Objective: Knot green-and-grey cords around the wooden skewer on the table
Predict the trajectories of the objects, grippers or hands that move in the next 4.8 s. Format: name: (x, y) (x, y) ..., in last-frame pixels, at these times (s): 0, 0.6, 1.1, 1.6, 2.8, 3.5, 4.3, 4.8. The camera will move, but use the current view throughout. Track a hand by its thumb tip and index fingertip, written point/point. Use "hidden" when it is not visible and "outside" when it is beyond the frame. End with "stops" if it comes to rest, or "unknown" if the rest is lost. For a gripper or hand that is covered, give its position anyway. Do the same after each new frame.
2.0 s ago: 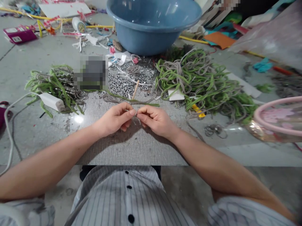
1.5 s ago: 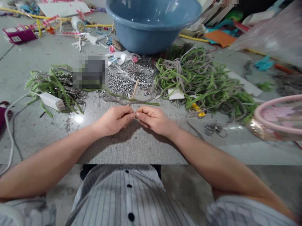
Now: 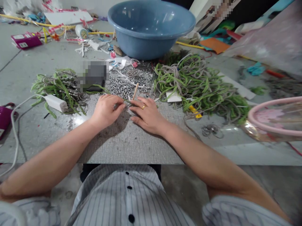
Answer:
green cord: (126, 102) (126, 102) (126, 102) (126, 102) (133, 110) (136, 112) (136, 114) (136, 117)
grey cord: (127, 106) (131, 110) (158, 92) (164, 92) (162, 95) stops
small white paper scrap: hidden hidden hidden (134, 107) (149, 141) stops
left hand: (123, 105)/(122, 107) (120, 108)/(120, 110) (119, 109)/(119, 112) (131, 117)/(130, 120) (131, 119)/(130, 121) (131, 114)/(129, 116) (133, 117)/(131, 120) (131, 117)/(130, 120)
right hand: (129, 117)/(128, 110) (137, 113)/(137, 115) (167, 89)/(170, 90) (145, 100)/(143, 98) (139, 114)/(134, 110) (138, 111)/(140, 113) (136, 113)/(139, 113) (139, 115)/(141, 116)

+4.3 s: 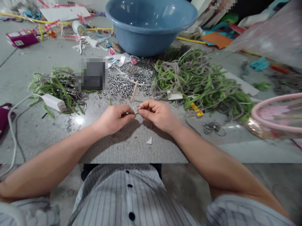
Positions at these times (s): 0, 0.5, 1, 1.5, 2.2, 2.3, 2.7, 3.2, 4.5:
left hand: (132, 116)/(131, 119) (131, 116)/(130, 119) (132, 118)/(129, 122) (136, 120)/(132, 124) (138, 119)/(135, 124) (138, 116)/(136, 120) (135, 113)/(132, 117) (143, 115)/(136, 121) (141, 115)/(134, 124)
right hand: (136, 112)/(139, 112) (139, 114)/(140, 115) (137, 114)/(138, 115) (135, 111)/(139, 112) (141, 106)/(144, 109) (140, 105)/(143, 108) (137, 109)/(141, 112) (134, 116)/(139, 115) (137, 118)/(138, 117)

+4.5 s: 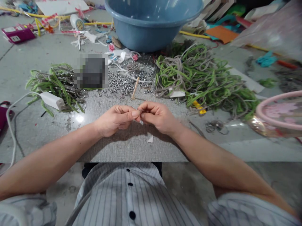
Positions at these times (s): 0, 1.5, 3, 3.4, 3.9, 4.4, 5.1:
green cord: (140, 116) (134, 112) stops
left hand: (142, 114)/(135, 122) (127, 114)/(125, 114) (127, 114)/(126, 114) (126, 112)/(123, 113) (126, 113)/(124, 113) (125, 113)/(123, 113) (129, 112)/(128, 103)
right hand: (138, 117)/(139, 116) (136, 114)/(135, 115) (134, 114)/(132, 110) (135, 113)/(134, 114) (137, 114)/(137, 117) (136, 114)/(137, 116) (136, 108)/(137, 110)

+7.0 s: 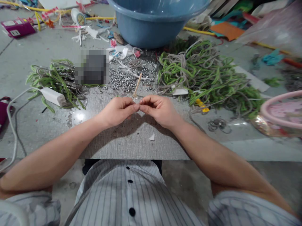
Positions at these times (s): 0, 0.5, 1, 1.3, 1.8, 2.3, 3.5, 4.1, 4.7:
green cord: (139, 106) (138, 109) (137, 101) (134, 95) (134, 99) (132, 97) (129, 98) (127, 104) (114, 109)
metal key ring: hidden hidden hidden hidden hidden (106, 70) (105, 67) (102, 62) (109, 69)
left hand: (139, 106)/(130, 116) (138, 112)/(134, 114) (139, 97)/(130, 104) (133, 86)/(126, 97) (119, 80)/(118, 89) (111, 77)/(111, 83) (108, 75)/(104, 85) (112, 69)/(104, 78) (116, 77)/(107, 86)
right hand: (136, 108)/(139, 107) (137, 107)/(140, 108) (140, 105)/(140, 112) (139, 114)/(140, 122) (150, 102)/(152, 115) (146, 99)/(148, 112) (144, 104)/(150, 116) (136, 112)/(147, 124) (179, 79)/(175, 80)

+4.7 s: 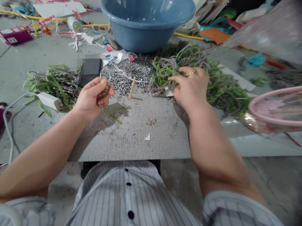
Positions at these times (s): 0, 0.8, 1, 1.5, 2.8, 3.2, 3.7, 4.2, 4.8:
green cord: (109, 112) (117, 120) (119, 119) (119, 116) (119, 114) (120, 119) (114, 113) (114, 115) (118, 111)
grey cord: (160, 90) (137, 104) (137, 104) (139, 102) (149, 97) (154, 97) (124, 128) (128, 107) (128, 107)
metal key ring: (104, 74) (132, 102) (132, 102) (129, 101) (129, 98) (128, 100) (123, 95) (118, 89) hidden
left hand: (110, 81)/(102, 89) (134, 104)/(125, 110) (134, 107)/(125, 112) (131, 107)/(124, 111) (129, 102)/(121, 107) (129, 105)/(122, 109) (117, 91)/(114, 98) (122, 92)/(117, 100) (122, 95)/(119, 102)
right hand: (172, 81)/(168, 83) (135, 106)/(136, 110) (137, 103)/(140, 109) (140, 98)/(143, 105) (183, 76)/(174, 96) (190, 70)/(187, 90) (127, 149)/(140, 156) (140, 65)/(143, 90) (134, 96)/(132, 105)

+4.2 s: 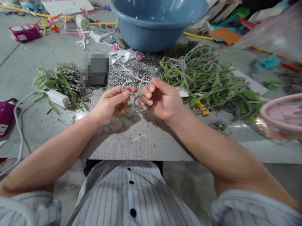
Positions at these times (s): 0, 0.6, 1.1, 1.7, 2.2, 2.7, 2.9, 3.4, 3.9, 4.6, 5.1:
green cord: (122, 115) (126, 110) (129, 115) (134, 106) (127, 106) (141, 101) (143, 102) (145, 99) (148, 104) (146, 109) (145, 106)
grey cord: (138, 107) (138, 107) (137, 103) (136, 104) (133, 110) (133, 120) (131, 122) (131, 122) (130, 125) (133, 128) (138, 115)
metal key ring: (127, 89) hidden hidden hidden hidden (135, 99) (136, 99) (134, 100) (134, 101) (137, 103) (135, 100)
left hand: (131, 92)/(125, 100) (130, 94)/(127, 101) (136, 104)/(134, 114) (134, 109)/(129, 118) (126, 96)/(124, 104) (136, 103)/(128, 108) (135, 106)/(128, 109) (134, 105)/(127, 108) (135, 105)/(130, 108) (137, 109)/(130, 112) (136, 107)/(132, 111)
right hand: (152, 65)/(153, 91) (144, 96)/(140, 106) (137, 107)/(127, 101) (136, 114)/(124, 97) (136, 111)/(128, 105) (136, 108)/(131, 86) (137, 107)/(134, 88) (141, 104)/(143, 82) (141, 106)/(136, 103) (137, 111)/(135, 110) (141, 109)/(138, 110)

